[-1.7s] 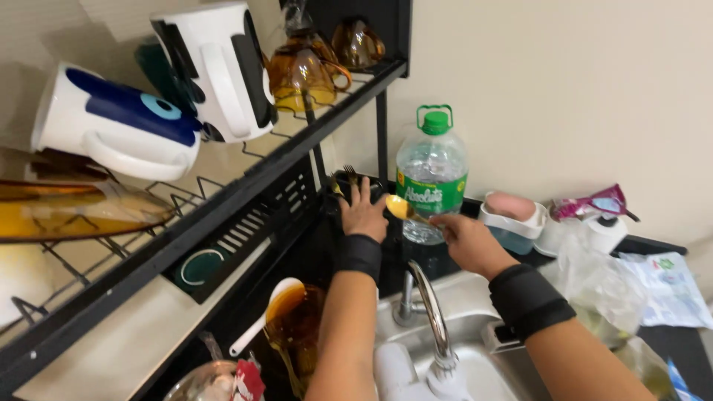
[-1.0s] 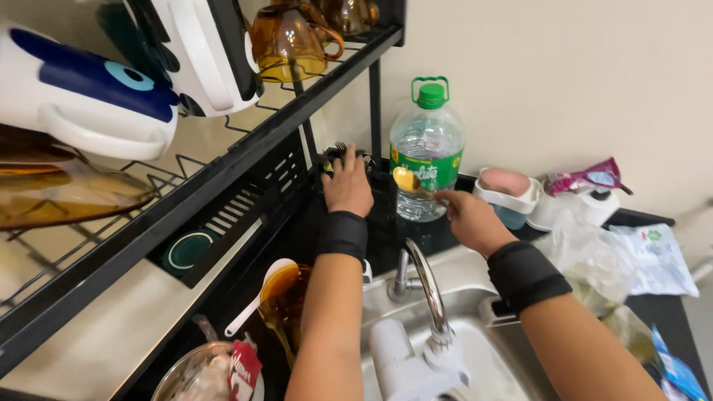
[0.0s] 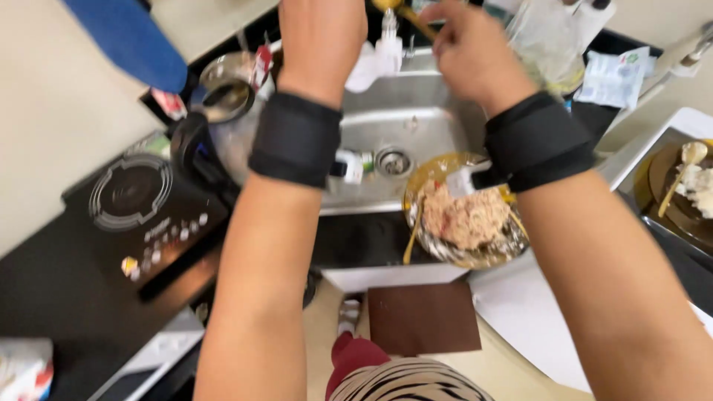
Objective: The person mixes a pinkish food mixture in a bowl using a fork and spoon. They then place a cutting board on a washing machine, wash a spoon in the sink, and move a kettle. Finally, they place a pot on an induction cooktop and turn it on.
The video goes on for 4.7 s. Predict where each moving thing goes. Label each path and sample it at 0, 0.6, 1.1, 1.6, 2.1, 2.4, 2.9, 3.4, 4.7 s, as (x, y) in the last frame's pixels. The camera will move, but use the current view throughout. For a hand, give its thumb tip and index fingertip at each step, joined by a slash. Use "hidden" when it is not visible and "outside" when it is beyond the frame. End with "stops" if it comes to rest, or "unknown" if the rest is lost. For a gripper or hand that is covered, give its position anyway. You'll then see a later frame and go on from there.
clean gold spoon: (407, 13) (333, 114) (299, 85) (302, 137) (442, 190) (500, 207) (502, 203) (375, 47) (322, 82)
black plastic spoon: hidden (269, 141) (173, 127) (263, 177) (372, 195) (412, 167) (431, 183) (403, 185) (403, 185)
glass electric kettle: (226, 134) (226, 134) (226, 134) (226, 134) (226, 134) (226, 134) (226, 134) (226, 134) (234, 116)
right hand: (448, 43)/(426, 20) (349, 139)/(346, 138) (312, 117)/(313, 112) (321, 175)/(314, 150) (468, 225)/(466, 213) (537, 262)/(533, 237) (533, 248)/(533, 246) (420, 96)/(413, 85) (323, 106)/(326, 88)

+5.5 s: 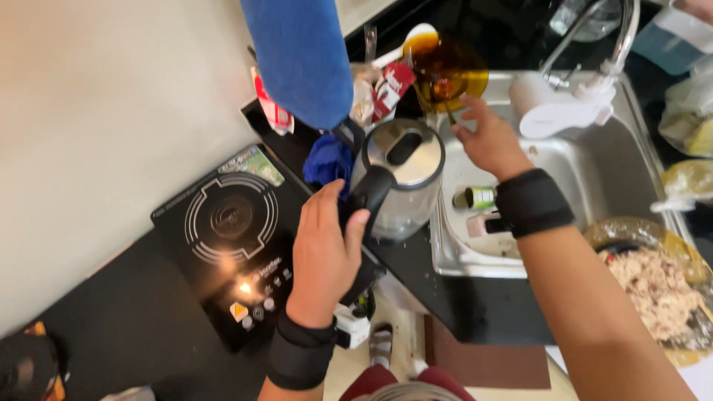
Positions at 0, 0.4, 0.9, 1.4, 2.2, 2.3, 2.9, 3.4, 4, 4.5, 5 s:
glass electric kettle: (396, 178) (395, 190) (395, 216) (274, 248) outside outside outside outside outside outside outside
left hand: (366, 213)/(339, 181) (374, 276)/(367, 234) (375, 356)/(379, 315) outside outside outside outside outside outside outside outside
right hand: (455, 129)/(466, 99) (417, 244)/(428, 231) (436, 265)/(446, 247) (346, 280)/(340, 258) outside outside outside outside outside outside outside

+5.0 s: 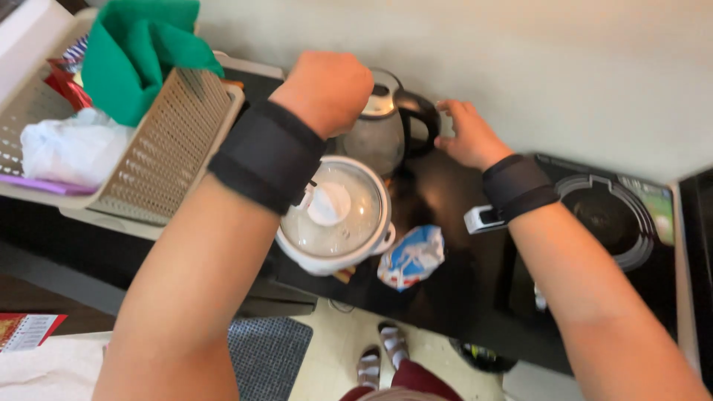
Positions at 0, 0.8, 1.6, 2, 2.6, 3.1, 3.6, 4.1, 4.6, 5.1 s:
blue and white food pouch: (411, 257) (417, 264) outside outside outside stops
left hand: (340, 109)/(342, 109) (413, 259)/(402, 264) outside outside outside outside outside outside outside outside
right hand: (437, 144)/(442, 104) (545, 369)/(551, 346) outside outside outside outside outside outside outside outside

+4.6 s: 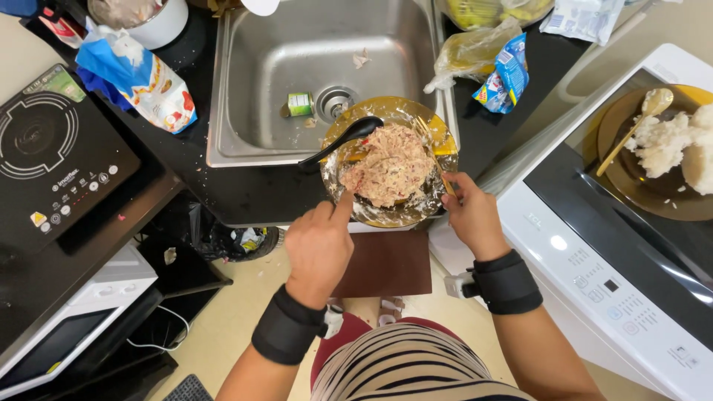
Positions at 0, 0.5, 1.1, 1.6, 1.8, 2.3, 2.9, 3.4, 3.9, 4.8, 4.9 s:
black plastic spoon: (341, 139) (341, 139) (341, 139) (341, 139) (352, 136) (369, 127) (424, 197) (399, 217) (390, 204) (413, 205) (414, 202)
food-coated gold spoon: (356, 180) (344, 176) (331, 163) (301, 142) (273, 126) (230, 128) (312, 168) (329, 175) (338, 185) (350, 189) (349, 184)
left hand: (336, 219)/(348, 191) (324, 215)/(336, 190) (305, 204)/(309, 188) (271, 176)/(274, 167) (243, 164)/(250, 155) (201, 163)/(206, 157) (281, 185)/(284, 176) (297, 206)/(317, 184) (316, 214)/(330, 192) (299, 205)/(327, 191) (298, 199)/(322, 186)
right hand: (442, 197)/(443, 176) (441, 196)/(443, 176) (443, 195)/(446, 174) (398, 192)/(402, 171) (329, 181)/(327, 162) (308, 150)/(309, 144) (427, 221)/(437, 208) (414, 231)/(412, 219) (402, 212)/(404, 211) (416, 213)/(422, 216) (420, 212)/(422, 217)

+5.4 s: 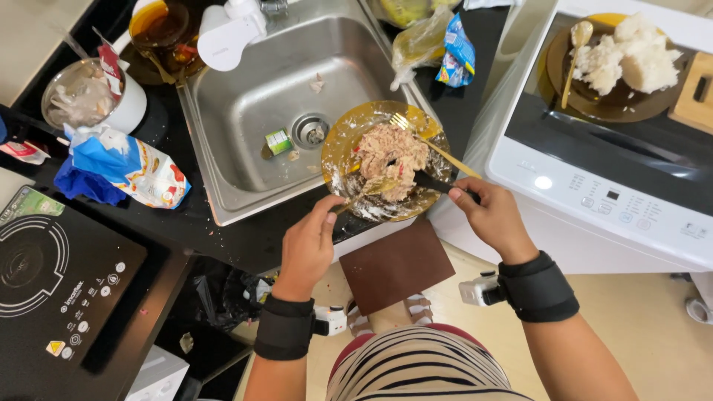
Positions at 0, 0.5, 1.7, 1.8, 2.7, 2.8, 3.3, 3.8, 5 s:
black plastic spoon: (435, 184) (432, 187) (425, 168) (422, 171) (425, 176) (424, 173) (421, 174) (427, 180) (432, 139)
food-coated gold spoon: (368, 192) (352, 169) (347, 174) (356, 187) (344, 180) (336, 174) (354, 175) (381, 187) (351, 170)
left hand: (333, 214)/(341, 198) (321, 193)/(329, 178) (317, 198)/(319, 187) (319, 211)/(324, 197) (310, 199)/(314, 195) (301, 195)/(304, 192) (332, 201)/(336, 191) (338, 210)/(348, 197) (346, 216)/(343, 188)
right hand: (452, 192)/(452, 192) (452, 197)/(455, 190) (444, 173)/(445, 175) (443, 174)/(442, 179) (445, 181)/(442, 177) (445, 179)/(443, 176) (441, 180)/(438, 178) (443, 177)/(441, 180) (443, 158)/(441, 148)

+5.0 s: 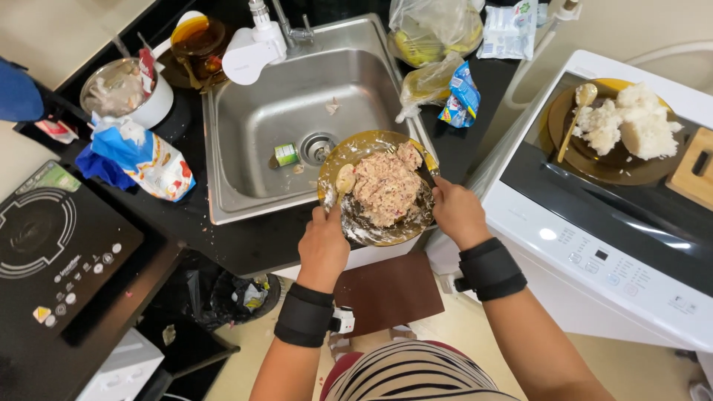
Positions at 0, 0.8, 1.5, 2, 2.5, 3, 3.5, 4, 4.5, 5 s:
black plastic spoon: (428, 170) (428, 197) (428, 197) hidden hidden hidden hidden hidden hidden hidden
blue and white food pouch: (143, 158) (132, 160) (122, 268) outside outside outside outside outside outside outside
food-coated gold spoon: (342, 187) (291, 256) (291, 256) hidden hidden hidden hidden hidden hidden hidden
left hand: (334, 231)/(336, 204) (143, 168)/(63, 147) (46, 288)/(47, 291) outside outside outside unknown
right hand: (436, 190)/(436, 180) (260, 224)/(257, 181) (180, 276)/(177, 235) outside outside outside outside outside outside outside

